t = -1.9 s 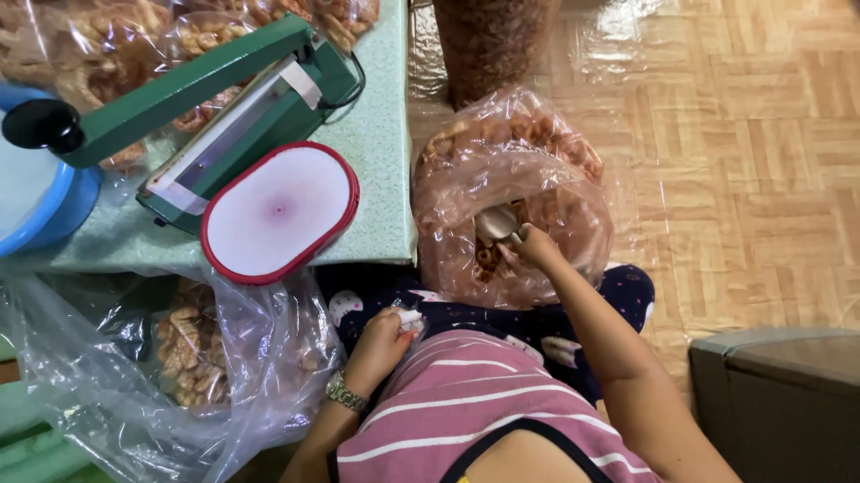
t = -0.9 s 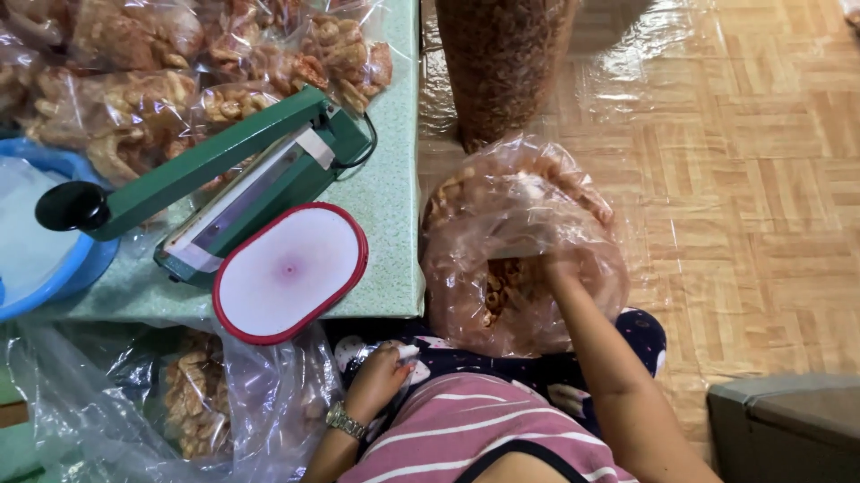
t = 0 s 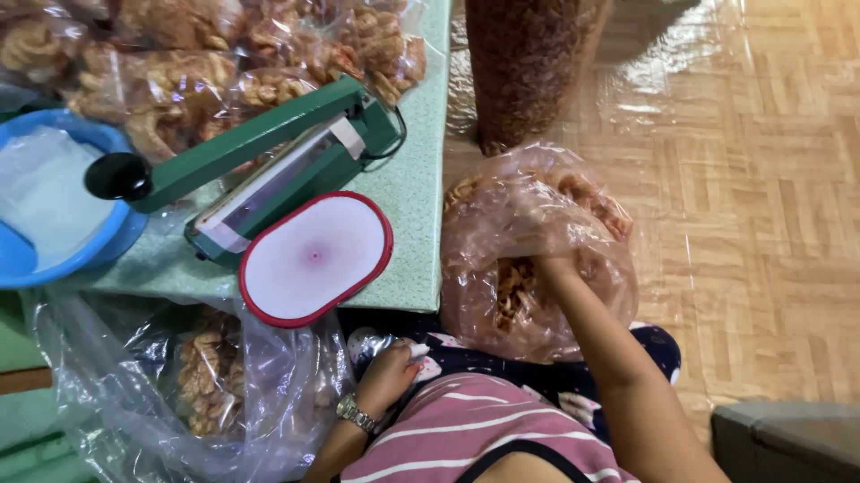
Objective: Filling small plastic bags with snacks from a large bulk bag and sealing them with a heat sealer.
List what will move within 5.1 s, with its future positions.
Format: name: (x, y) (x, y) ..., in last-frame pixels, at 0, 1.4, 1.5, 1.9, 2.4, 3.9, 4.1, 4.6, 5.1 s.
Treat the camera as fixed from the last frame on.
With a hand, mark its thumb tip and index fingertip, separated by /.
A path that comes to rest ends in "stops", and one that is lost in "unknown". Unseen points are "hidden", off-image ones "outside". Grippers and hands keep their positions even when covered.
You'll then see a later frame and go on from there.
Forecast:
metal scoop: hidden hidden (523, 266) (534, 275) (611, 265) (595, 317) (645, 327) (692, 312) (593, 282)
small clear plastic snack bag: (403, 349) (410, 347) (418, 349) (424, 357) (430, 353) hidden hidden hidden hidden
left hand: (420, 364)/(420, 354) (426, 357)/(421, 357) (433, 360)/(420, 363) (444, 375)/(428, 376) (443, 370)/(430, 365) (534, 310)/(520, 308) (549, 295)/(533, 291) (545, 297)/(536, 294) (568, 291)/(559, 290)
right hand: (558, 236)/(554, 215) (540, 261)/(539, 265) (543, 281)/(546, 282) (529, 261)/(529, 260) (599, 287)/(605, 288) (593, 366)/(602, 347) (654, 385)/(659, 367) (689, 351)/(698, 343) (603, 316)/(606, 317)

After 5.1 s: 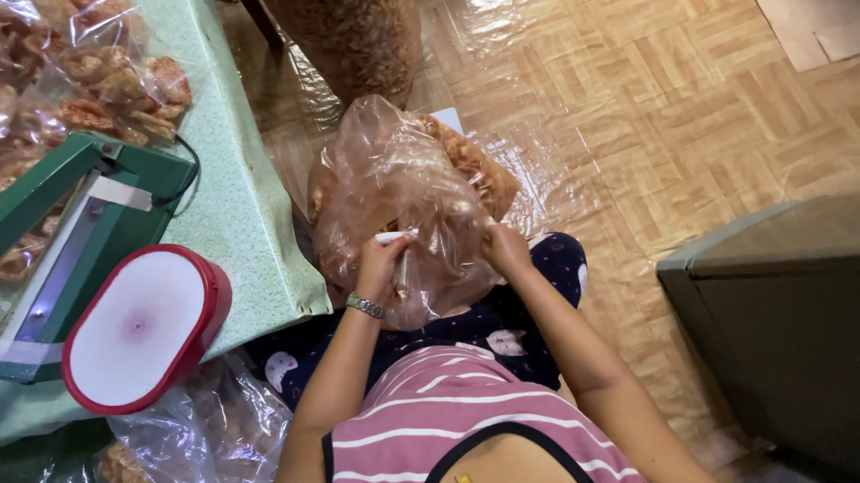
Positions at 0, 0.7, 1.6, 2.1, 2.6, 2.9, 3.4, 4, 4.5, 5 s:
metal scoop: (465, 215) (452, 240) (431, 239) (450, 200) (416, 226) (440, 210) (433, 216) (436, 218) (439, 220) (425, 239)
small clear plastic snack bag: hidden (456, 330) hidden hidden (346, 317) (332, 331) (324, 343) (310, 339) (315, 334) (320, 336)
left hand: (416, 237)/(409, 239) (474, 264)/(469, 263) (392, 253)/(384, 240) (397, 252)/(384, 240) (362, 312)/(360, 302) (357, 320)/(347, 309) (341, 330)/(338, 320) (341, 335)/(326, 322) (349, 328)/(338, 320) (348, 334)/(338, 325)
right hand: (485, 243)/(491, 242) (483, 269)/(494, 259) (454, 259)/(453, 260) (472, 215)/(472, 212) (435, 246)/(435, 246) (456, 237)/(459, 233) (450, 240)/(451, 239) (459, 212)/(462, 207) (458, 235)/(465, 228) (447, 248)/(448, 248)

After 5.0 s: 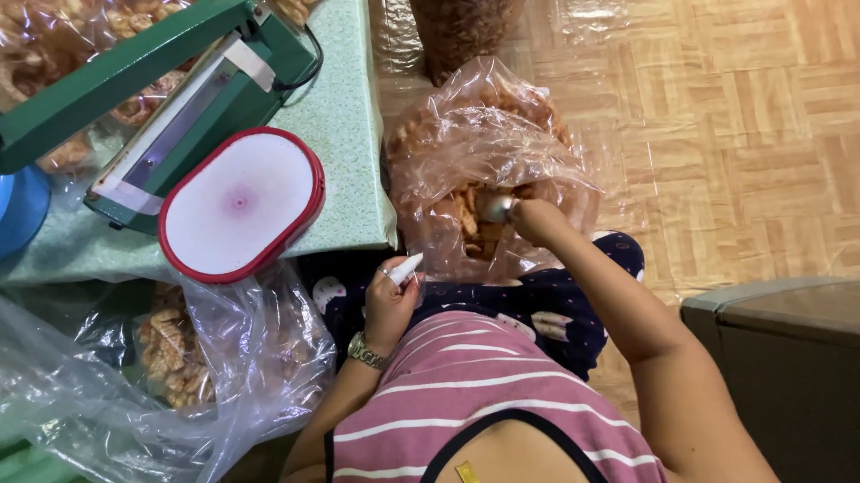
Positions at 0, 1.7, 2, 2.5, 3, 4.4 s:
metal scoop: (497, 208) hidden (524, 195) (513, 198) (515, 206) (535, 226)
small clear plastic snack bag: (422, 266) (433, 256) (444, 250) (443, 252) (438, 252) (476, 215)
left hand: (425, 275)/(418, 264) (434, 270)/(430, 262) (448, 262)/(444, 253) (442, 266)/(439, 258) (435, 265)/(431, 261) (471, 215)/(467, 214)
right hand: (517, 221)/(517, 222) (541, 208)/(543, 205) (545, 204)/(548, 202) (532, 207)/(537, 210) (519, 224)/(521, 216) (557, 256)/(560, 240)

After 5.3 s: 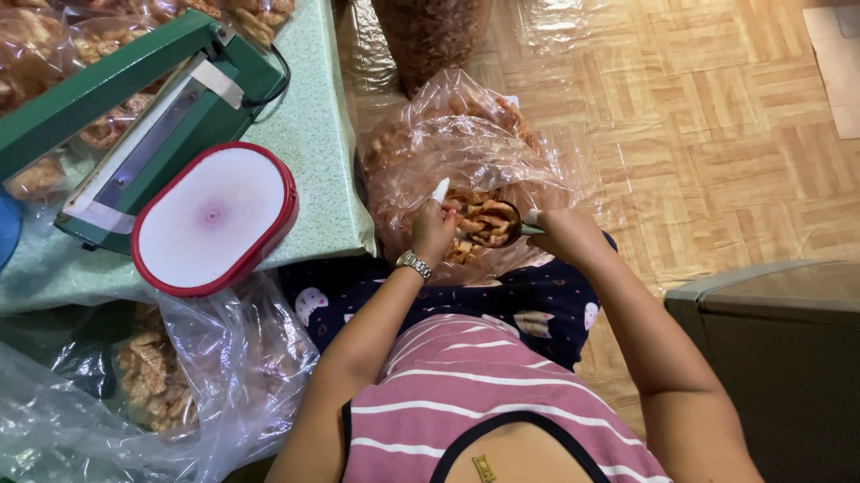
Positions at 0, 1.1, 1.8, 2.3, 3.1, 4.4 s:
metal scoop: (500, 223) (508, 222) hidden hidden (481, 210) (481, 210)
small clear plastic snack bag: (460, 219) (456, 215) (446, 220) (455, 214) (441, 240) (439, 244)
left hand: (453, 214)/(450, 213) (436, 218)/(434, 217) (435, 220)/(433, 218) (449, 196)/(441, 187) (452, 281)/(443, 239) (445, 275)/(429, 237)
right hand: (526, 244)/(539, 233) (538, 242)/(553, 232) (460, 233)/(459, 211) (482, 223)/(477, 216) (468, 197)/(469, 177) (506, 194)/(504, 187)

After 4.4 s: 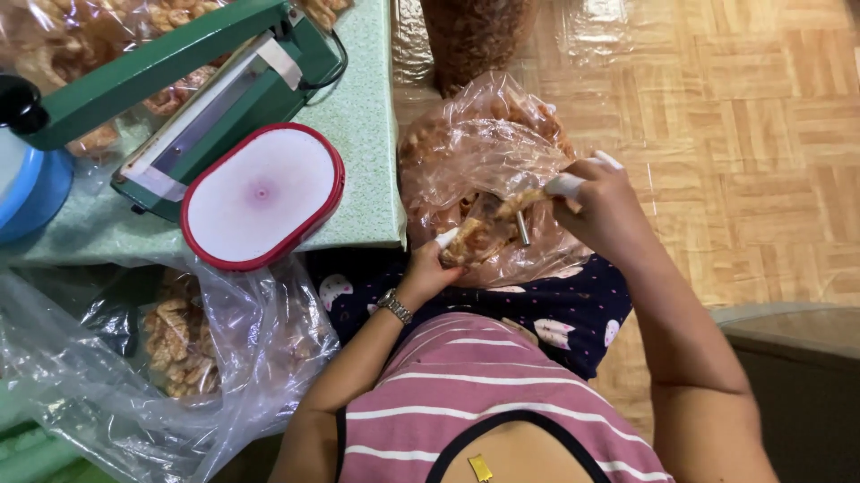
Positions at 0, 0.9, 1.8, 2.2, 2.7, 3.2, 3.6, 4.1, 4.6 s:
small clear plastic snack bag: (469, 243) (474, 281) (255, 164) (215, 155) (209, 157) (201, 153) (193, 156) (146, 185) (160, 139)
green heat sealer with lever arm: (204, 105) (204, 105) (204, 105) (204, 105) (204, 105) (204, 105) (204, 105) (198, 79) (249, 77)
left hand: (472, 274)/(459, 235) (479, 311)/(483, 274) (206, 175)/(192, 132) (185, 149)/(111, 116) (142, 105)/(76, 72) (124, 115)/(58, 73) (127, 121)/(35, 73) (11, 206)/outside (100, 181)/(51, 148)
right hand: (551, 200)/(551, 194) (484, 272)/(481, 268) (283, 187)/(258, 133) (222, 139)/(193, 101) (172, 116)/(155, 90) (171, 118)/(152, 95) (161, 125)/(138, 105) outside (68, 75)/(87, 63)

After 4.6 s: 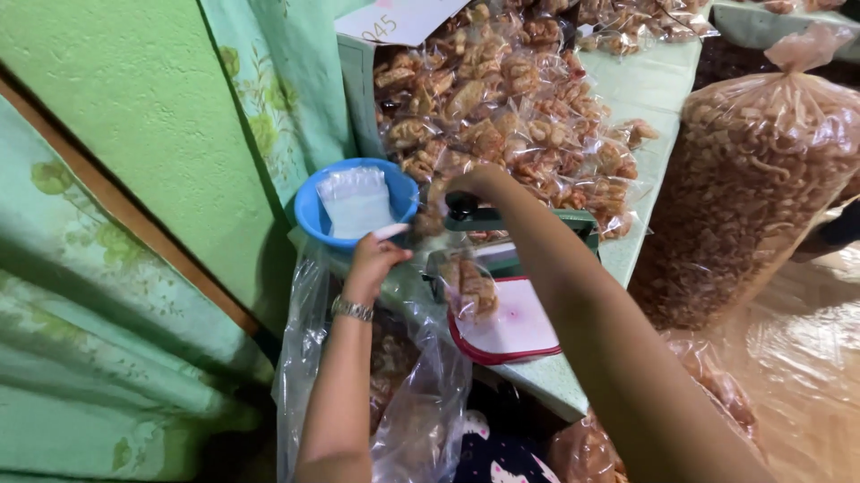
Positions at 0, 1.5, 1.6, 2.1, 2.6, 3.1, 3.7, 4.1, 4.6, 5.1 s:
metal scoop: (678, 474) (678, 474) (678, 474) (678, 474) (678, 474) (678, 474) (678, 474) (680, 471) (675, 476) (670, 450)
small clear plastic snack bag: (468, 283) (468, 283) (468, 283) (468, 283) (468, 283) (468, 283) (508, 287) (463, 304) hidden hidden
left hand: (413, 257)/(404, 227) (482, 183)/(461, 210) (483, 181)/(461, 209) (484, 173)/(465, 205) (479, 172)/(462, 205) (487, 155)/(466, 182) (517, 271)/(494, 293) (462, 301)/(451, 301) (363, 298)/(343, 267) (368, 237)/(366, 238)
right hand: (443, 203)/(447, 199) (479, 211)/(499, 211) (478, 212)/(499, 209) (482, 211)/(501, 212) (487, 193)/(501, 199) (657, 400)/(651, 400) outside outside (662, 478)/(658, 476) outside

